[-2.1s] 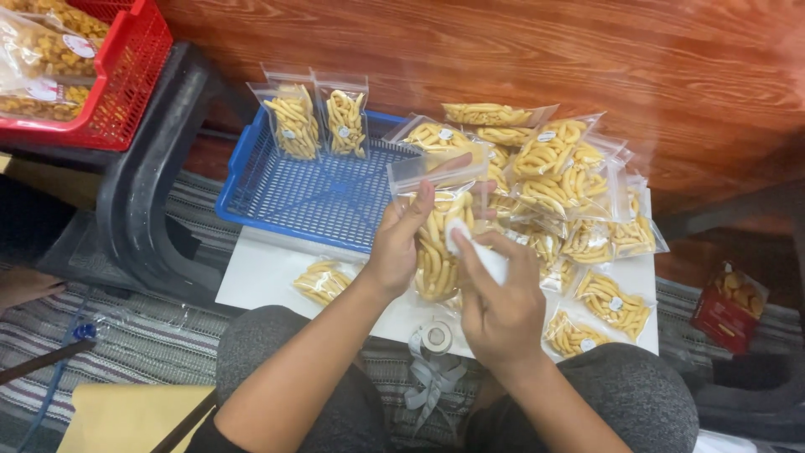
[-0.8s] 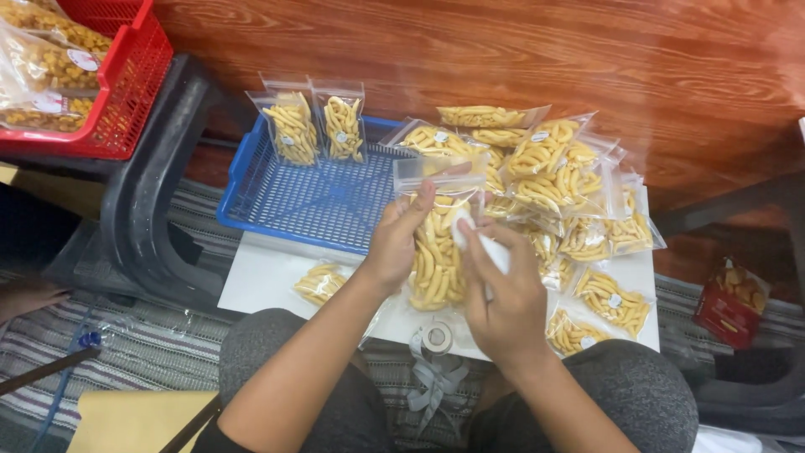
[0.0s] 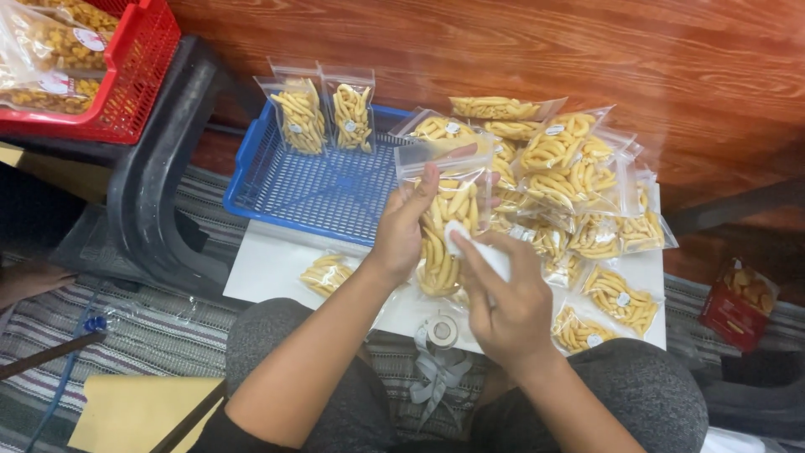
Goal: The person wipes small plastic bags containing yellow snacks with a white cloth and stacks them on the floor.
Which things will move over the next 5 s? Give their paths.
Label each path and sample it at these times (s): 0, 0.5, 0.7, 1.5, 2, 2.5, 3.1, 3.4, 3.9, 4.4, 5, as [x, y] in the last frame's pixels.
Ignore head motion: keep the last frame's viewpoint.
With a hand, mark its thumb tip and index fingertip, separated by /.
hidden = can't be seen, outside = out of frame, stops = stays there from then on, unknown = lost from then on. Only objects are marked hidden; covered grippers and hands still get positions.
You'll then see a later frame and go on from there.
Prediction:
clear zip bag of yellow snacks: [445, 220] [448, 224] [443, 214] [448, 218] [452, 226] [458, 233] [452, 227] [439, 221] [438, 225] [445, 229] [432, 223]
white wiping cloth: [482, 253] [491, 251] [475, 260] [474, 266] [482, 273] [509, 256] [474, 277] [482, 271] [491, 266] [504, 258] [486, 278]
left hand: [433, 166]/[480, 170] [435, 170]/[475, 159] [426, 165]/[470, 153] [435, 167]/[482, 177] [439, 174]/[474, 169] [445, 179]/[481, 170] [437, 175]/[478, 161] [421, 166]/[460, 144] [420, 168]/[462, 147] [428, 170]/[464, 174] [413, 163]/[459, 154]
right hand: [468, 265]/[460, 237] [480, 261]/[472, 229] [466, 277]/[453, 242] [471, 281]/[450, 248] [476, 287]/[458, 253] [506, 264]/[489, 234] [472, 289]/[450, 260] [477, 284]/[473, 251] [479, 278]/[473, 249] [495, 270]/[487, 236] [470, 290]/[472, 260]

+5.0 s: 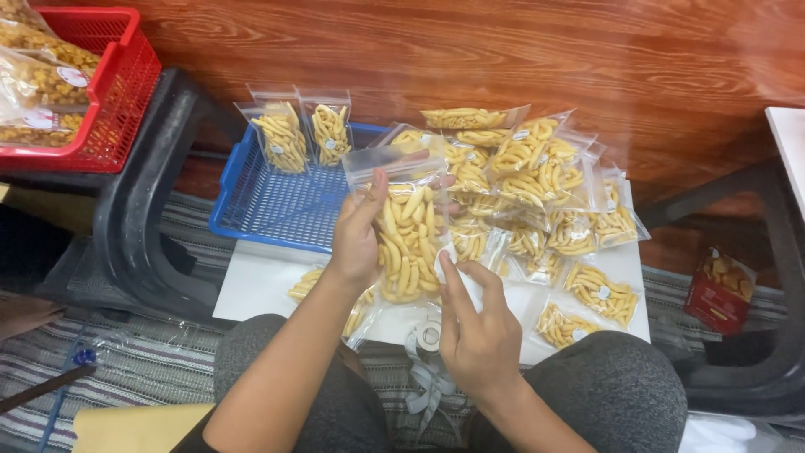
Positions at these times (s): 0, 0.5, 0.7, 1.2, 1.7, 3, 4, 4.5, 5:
clear zip bag of yellow snacks: [406, 228] [412, 230] [415, 233] [423, 238] [424, 236] [433, 262] [426, 226] [415, 213] [405, 209]
white wiping cloth: [462, 277] [462, 268] [474, 261] [479, 258] [480, 257] [474, 251] [429, 290] [440, 279] [462, 265]
left hand: [383, 172]/[428, 161] [395, 178]/[437, 164] [395, 181]/[443, 173] [407, 184]/[448, 193] [409, 183]/[460, 195] [442, 203]/[491, 190] [397, 172]/[436, 146] [375, 164]/[413, 138] [353, 167]/[429, 158]
right hand: [448, 290]/[446, 260] [454, 282]/[447, 251] [463, 272]/[458, 240] [467, 272]/[462, 238] [471, 271]/[460, 237] [470, 264]/[453, 231] [445, 309]/[406, 276] [447, 293]/[416, 263] [458, 277]/[440, 247]

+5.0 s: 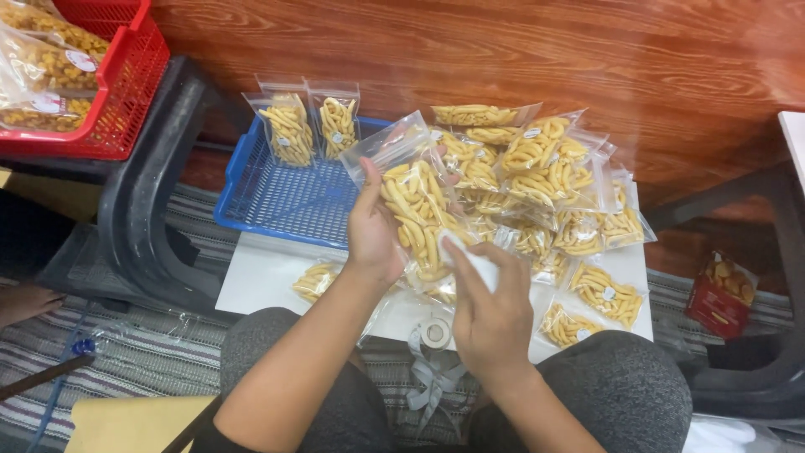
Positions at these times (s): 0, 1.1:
white wiping cloth: [472, 262] [489, 252]
right hand: [467, 273]/[451, 243] [477, 268]/[472, 235]

